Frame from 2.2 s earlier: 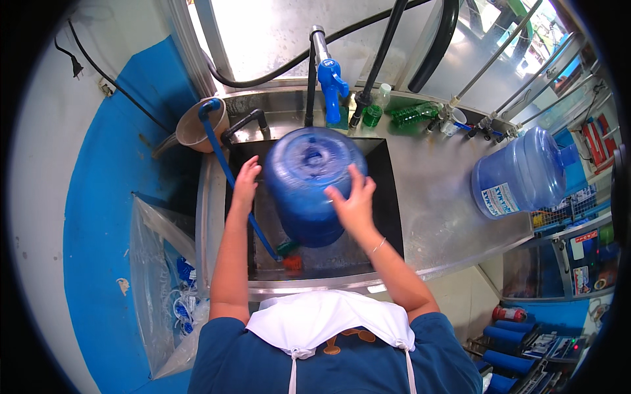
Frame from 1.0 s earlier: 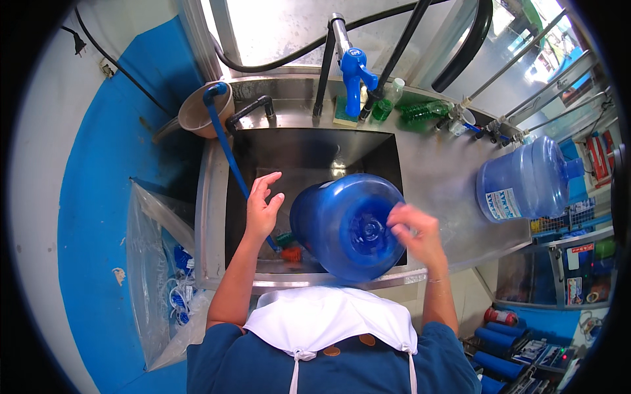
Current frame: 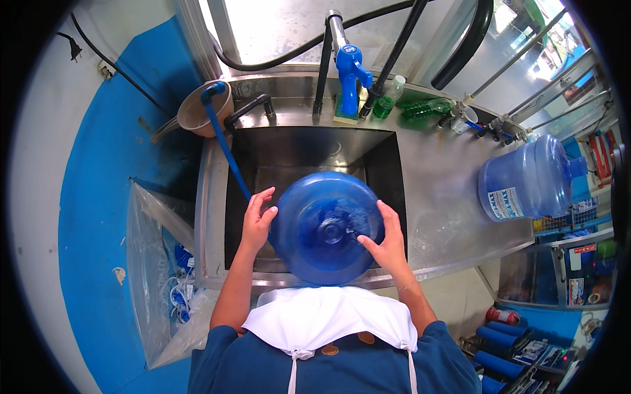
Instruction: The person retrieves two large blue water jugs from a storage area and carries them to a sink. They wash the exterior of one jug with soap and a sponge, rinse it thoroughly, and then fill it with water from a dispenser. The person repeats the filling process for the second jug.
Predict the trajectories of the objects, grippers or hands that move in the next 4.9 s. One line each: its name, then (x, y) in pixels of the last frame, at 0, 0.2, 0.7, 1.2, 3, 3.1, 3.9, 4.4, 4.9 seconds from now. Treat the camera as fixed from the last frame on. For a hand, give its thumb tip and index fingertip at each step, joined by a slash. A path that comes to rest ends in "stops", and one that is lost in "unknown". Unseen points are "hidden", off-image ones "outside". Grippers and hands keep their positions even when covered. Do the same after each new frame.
large dark blue water jug: (326, 229) (307, 229) (293, 179) (356, 190) (332, 197) (333, 197) (454, 187) (472, 185) (449, 176)
left hand: (274, 209)/(273, 190) (260, 210)/(257, 191) (240, 183)/(239, 173) (332, 196)/(333, 168) unknown
right hand: (358, 238)/(379, 201) (344, 256)/(353, 214) (315, 167)/(326, 144) (409, 188)/(417, 179) (377, 200)/(392, 178) (377, 202)/(393, 180) (514, 197)/(509, 165) (534, 186)/(523, 172) (539, 186)/(528, 164)

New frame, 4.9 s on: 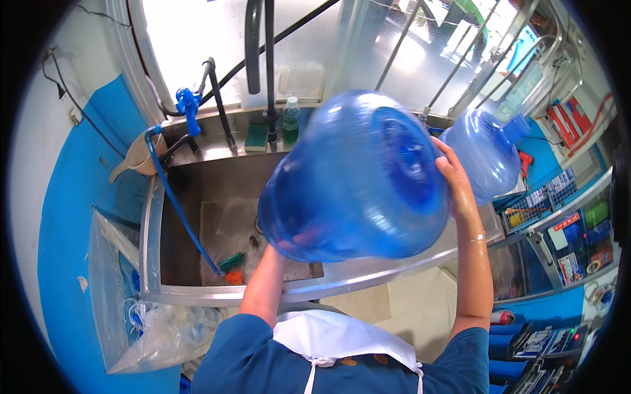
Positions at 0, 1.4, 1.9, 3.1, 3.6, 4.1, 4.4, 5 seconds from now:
large dark blue water jug: (353, 180) (180, 215) (304, 174) (421, 147) (424, 143) (425, 146) (426, 147) (423, 150)
left hand: (288, 199)/(296, 198) (265, 269)/(258, 265) (246, 256)/(231, 256) (442, 77)/(418, 66) (444, 80)/(422, 66) (449, 79)/(424, 66) (453, 83)/(426, 66) (453, 85)/(421, 64)
right hand: (443, 157)/(431, 140) (372, 123)/(355, 118) (409, 105)/(380, 123) (385, 125)/(383, 122) (371, 118)/(369, 115) (381, 129)/(378, 123) (383, 135)/(380, 128) (384, 137)/(382, 127)

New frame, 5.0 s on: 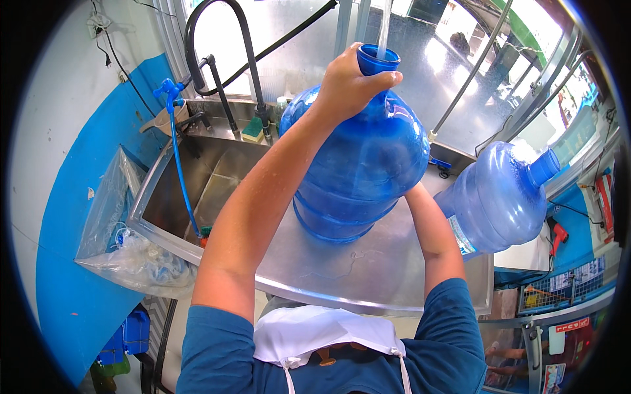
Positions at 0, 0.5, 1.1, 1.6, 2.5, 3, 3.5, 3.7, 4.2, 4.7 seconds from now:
large dark blue water jug: (353, 163) (353, 163) (351, 159) (295, 187) (239, 150) (196, 108) (190, 118) (186, 124) (173, 151) (178, 156)
left hand: (400, 79)/(375, 59) (399, 78)/(372, 56) (403, 85)/(381, 63) (174, 138)/(190, 130) unknown
right hand: (373, 155)/(375, 144) (373, 154)/(375, 141) (376, 154)/(381, 139) (381, 200)/(385, 197) (345, 132)/(335, 112) (233, 203)/(229, 203) (283, 122)/(275, 121) (304, 45)/(287, 45) (189, 83)/(217, 56) (161, 83)/(190, 56)

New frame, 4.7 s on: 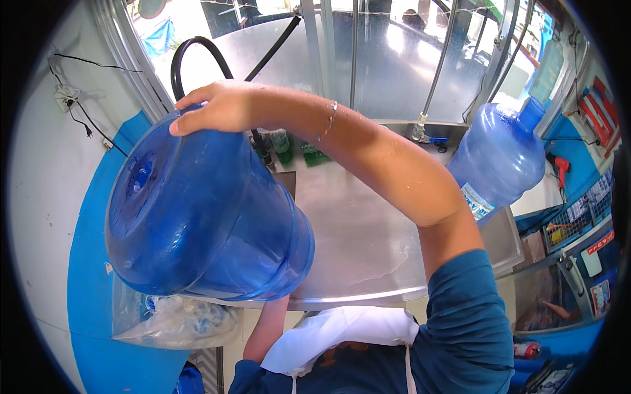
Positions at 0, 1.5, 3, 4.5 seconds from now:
large dark blue water jug: (209, 207) (358, 161) (376, 166) hidden
aluminium-framed glass door: (588, 271) (588, 271) (588, 271) (608, 259)
right hand: (173, 137)/(187, 104) (340, 129)/(332, 121) (406, 271)/(403, 258) (558, 292)/(558, 294)

